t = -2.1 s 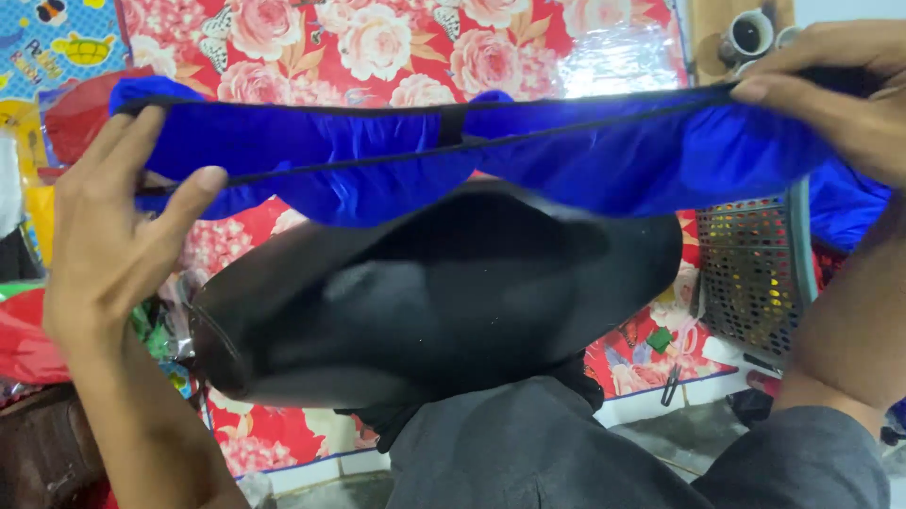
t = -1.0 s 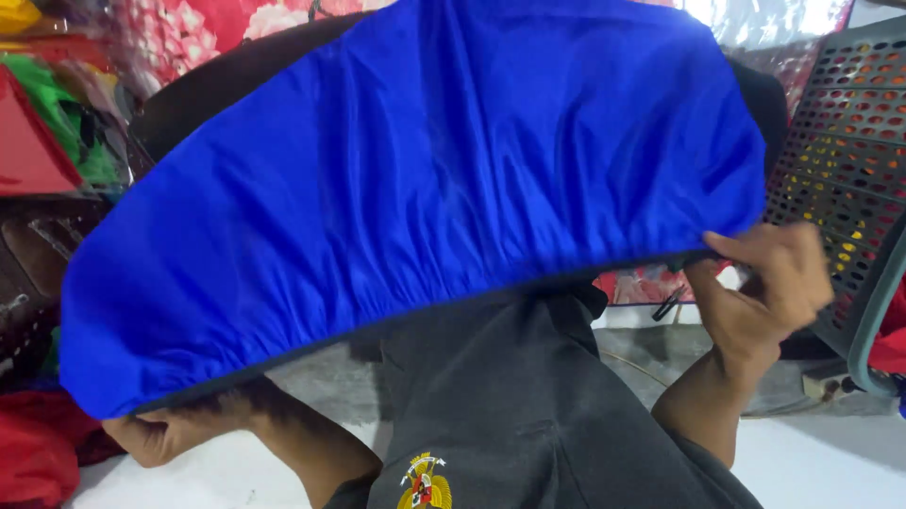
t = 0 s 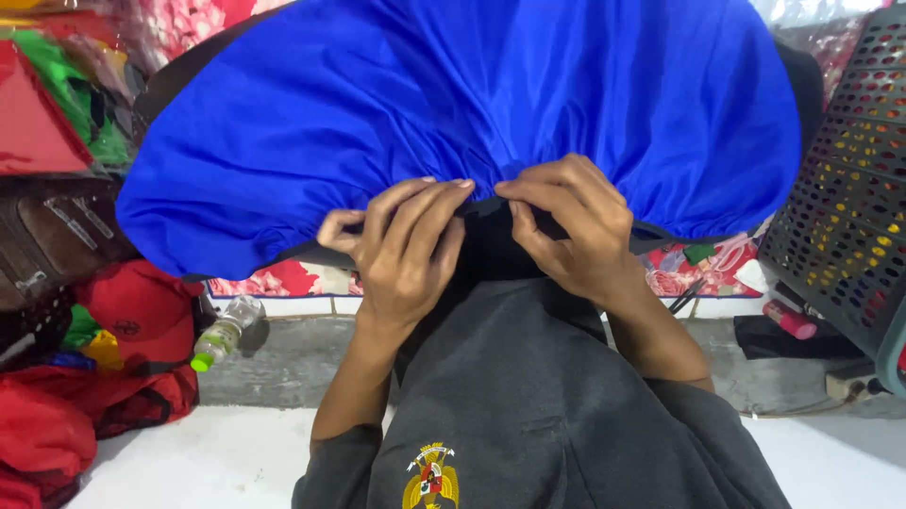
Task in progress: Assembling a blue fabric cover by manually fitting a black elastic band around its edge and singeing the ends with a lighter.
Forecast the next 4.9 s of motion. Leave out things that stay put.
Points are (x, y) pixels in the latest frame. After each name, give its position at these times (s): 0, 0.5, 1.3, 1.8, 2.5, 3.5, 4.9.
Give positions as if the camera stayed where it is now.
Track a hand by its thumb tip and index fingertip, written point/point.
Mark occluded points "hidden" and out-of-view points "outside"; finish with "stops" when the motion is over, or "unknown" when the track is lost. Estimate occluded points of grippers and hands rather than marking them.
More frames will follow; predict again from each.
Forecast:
blue fabric seat cover with black elastic edge: (460, 116) (479, 92) (471, 97) (475, 100) (487, 99) (497, 116) (490, 113)
left hand: (451, 201)/(467, 183) (486, 189)/(483, 179) (467, 136)/(466, 181) (460, 186)/(463, 207) (487, 185)/(497, 192) (420, 196)/(442, 216) (447, 178)/(439, 196)
right hand: (516, 192)/(497, 187) (507, 179)/(499, 173) (499, 182)/(495, 186) (521, 189)/(525, 197) (537, 180)/(529, 192) (654, 194)/(644, 194) (617, 171)/(623, 195)

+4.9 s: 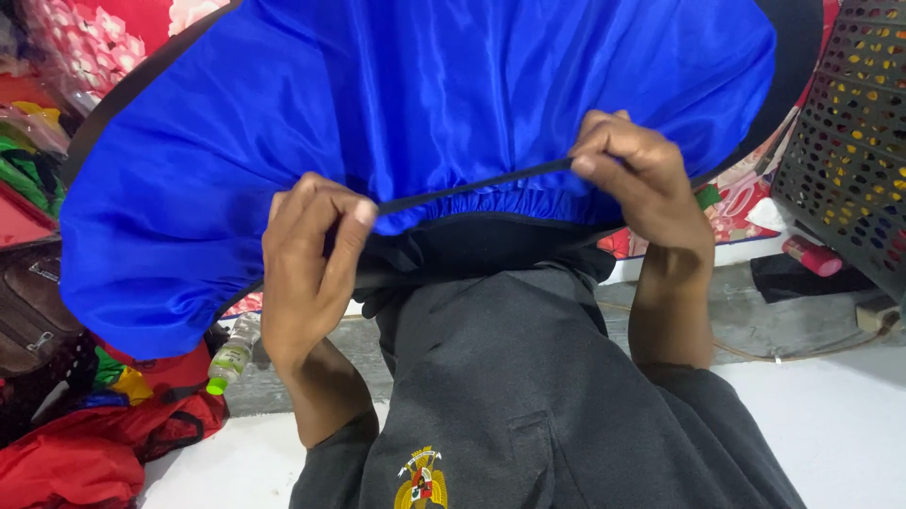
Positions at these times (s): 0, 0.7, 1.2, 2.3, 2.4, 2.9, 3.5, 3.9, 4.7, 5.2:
blue fabric seat cover with black elastic edge: (411, 120) (422, 118) (445, 105) (429, 117) (422, 118) (409, 123) (396, 166) (365, 270) (338, 340) (350, 328)
left hand: (371, 207)/(370, 225) (487, 253)/(453, 222) (474, 207)/(472, 226) (461, 219)/(467, 225) (447, 207)/(446, 227) (391, 175)/(394, 216) (447, 242)/(447, 240) (517, 305)/(514, 314) (415, 344)/(401, 361) (414, 371)/(433, 380)
right hand: (571, 156)/(583, 181) (573, 208)/(582, 230) (602, 201)/(582, 202) (584, 223)/(578, 218) (592, 217)/(585, 224) (600, 168)/(600, 197) (581, 201)/(570, 199) (582, 317)/(589, 320) (579, 384)/(566, 403) (635, 348)/(620, 366)

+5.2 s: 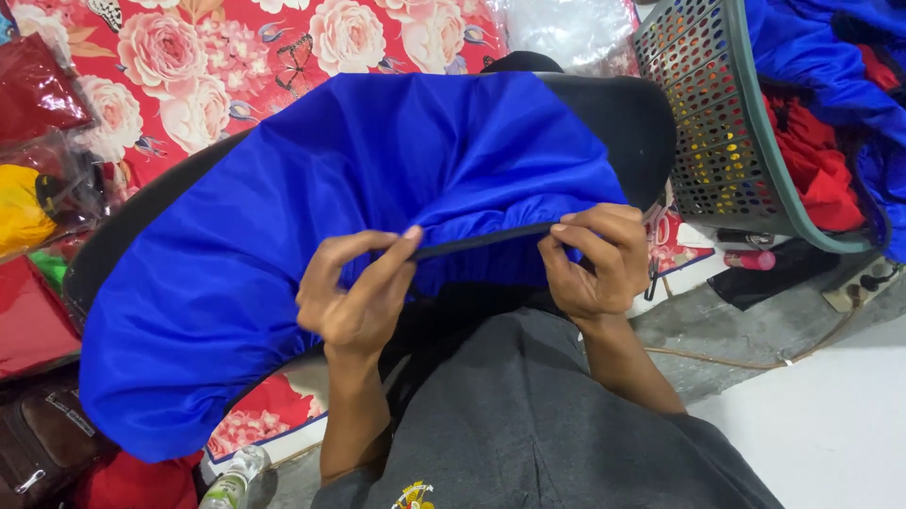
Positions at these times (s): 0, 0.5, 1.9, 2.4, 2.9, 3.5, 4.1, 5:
blue fabric seat cover with black elastic edge: (354, 212) (359, 158) (339, 148) (349, 167) (337, 117) (345, 107) (347, 94) (349, 120)
left hand: (402, 237)/(416, 237) (358, 171)/(370, 165) (350, 116)/(361, 140) (337, 123)/(350, 143) (379, 145)/(376, 139) (402, 156)/(375, 113) (386, 103)/(398, 105) (322, 140)/(330, 136)
right hand: (558, 211)/(554, 225) (585, 141)/(581, 161) (478, 141)/(482, 131) (519, 122)/(515, 136) (514, 125)/(509, 121) (514, 97)/(546, 108) (483, 113)/(481, 119) (544, 87)/(542, 101)

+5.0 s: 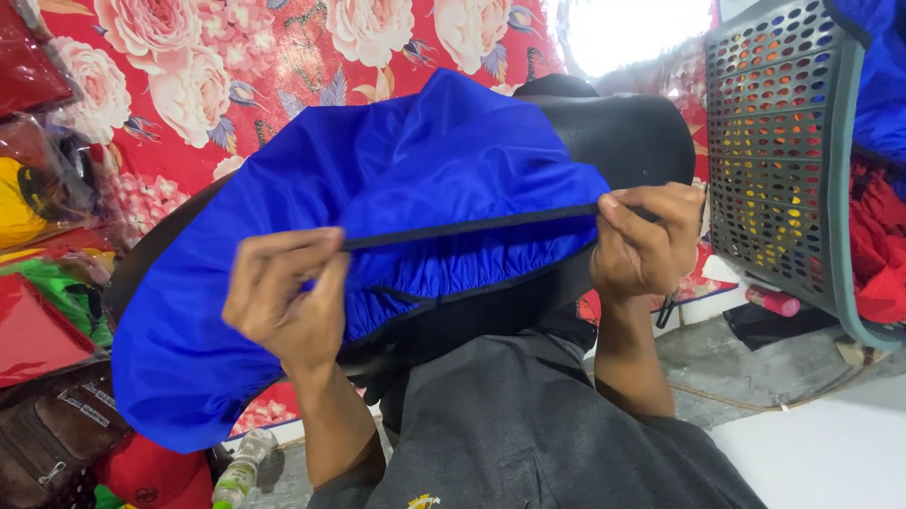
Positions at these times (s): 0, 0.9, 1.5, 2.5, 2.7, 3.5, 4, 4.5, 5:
blue fabric seat cover with black elastic edge: (368, 212) (371, 208) (361, 215) (369, 204) (393, 203) (399, 217) stops
left hand: (335, 227)/(346, 235) (347, 209)/(363, 233) (361, 231)/(395, 235) (413, 205)/(419, 221) (398, 230)/(406, 247) (339, 214)/(351, 225) (385, 218)/(392, 238) (364, 210)/(376, 225) (369, 232)/(384, 233)
right hand: (602, 184)/(595, 200) (590, 192)/(574, 224) (557, 198)/(566, 221) (564, 203)/(548, 221) (619, 194)/(586, 208) (567, 185)/(563, 190) (541, 189)/(534, 212) (557, 179)/(549, 204) (537, 202)/(537, 213)

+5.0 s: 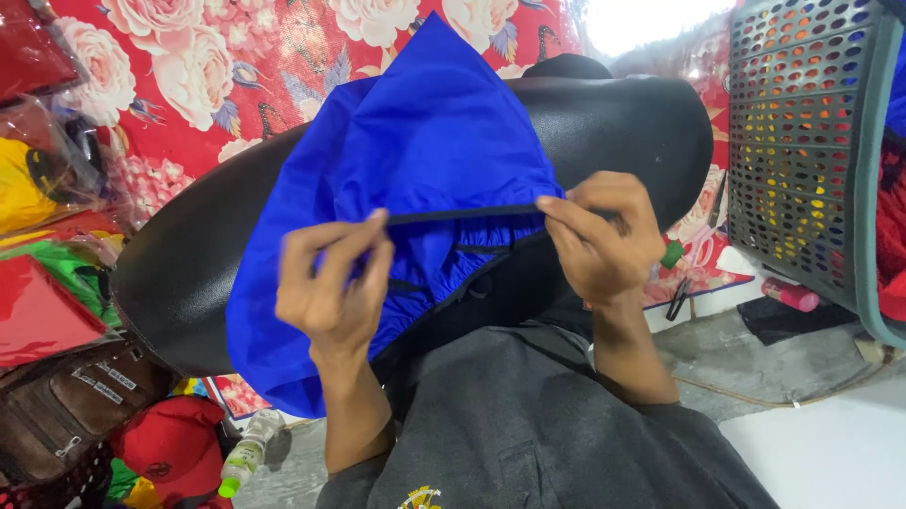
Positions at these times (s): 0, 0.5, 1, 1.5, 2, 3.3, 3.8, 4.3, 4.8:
blue fabric seat cover with black elastic edge: (396, 198) (394, 181) (415, 194) (438, 200) (452, 190) (455, 195) (462, 195) (459, 183) (434, 188)
left hand: (367, 220)/(381, 221) (490, 228)/(475, 220) (353, 223)/(365, 246) (296, 228)/(313, 234) (309, 211)/(328, 229) (401, 219)/(412, 213) (401, 239)/(387, 187) (442, 182)/(449, 188) (364, 152)/(382, 156)
right hand: (541, 191)/(540, 201) (545, 209)/(564, 223) (553, 197)/(534, 204) (558, 173)/(547, 184) (580, 168)/(571, 174) (532, 184)/(522, 178) (572, 180)/(572, 208) (501, 222)/(523, 211) (464, 267)/(472, 236)

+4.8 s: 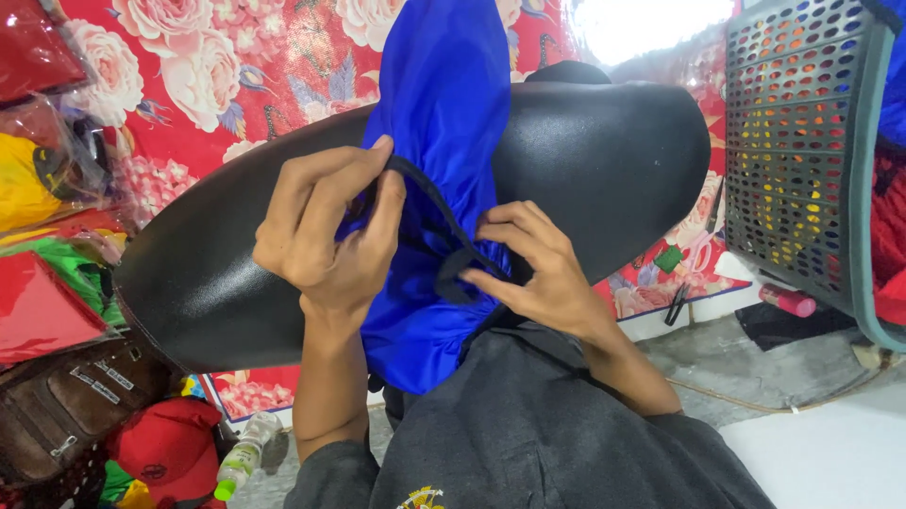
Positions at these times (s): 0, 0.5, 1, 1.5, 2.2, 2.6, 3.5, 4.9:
blue fabric seat cover with black elastic edge: (439, 184) (421, 168) (427, 171) (433, 174) (442, 169) (436, 172) (438, 176) (419, 167)
left hand: (372, 146)/(390, 149) (318, 207)/(318, 216) (305, 242)/(318, 240) (284, 249)/(293, 251) (362, 243)/(367, 238) (333, 224)/(350, 247) (365, 247)/(370, 245) (379, 210)/(389, 237)
right hand: (466, 265)/(475, 233) (599, 202)/(611, 224) (560, 205)/(563, 214) (584, 199)/(582, 214) (545, 203)/(544, 199) (541, 220)/(533, 238) (536, 221)/(534, 215) (560, 212)/(553, 216)

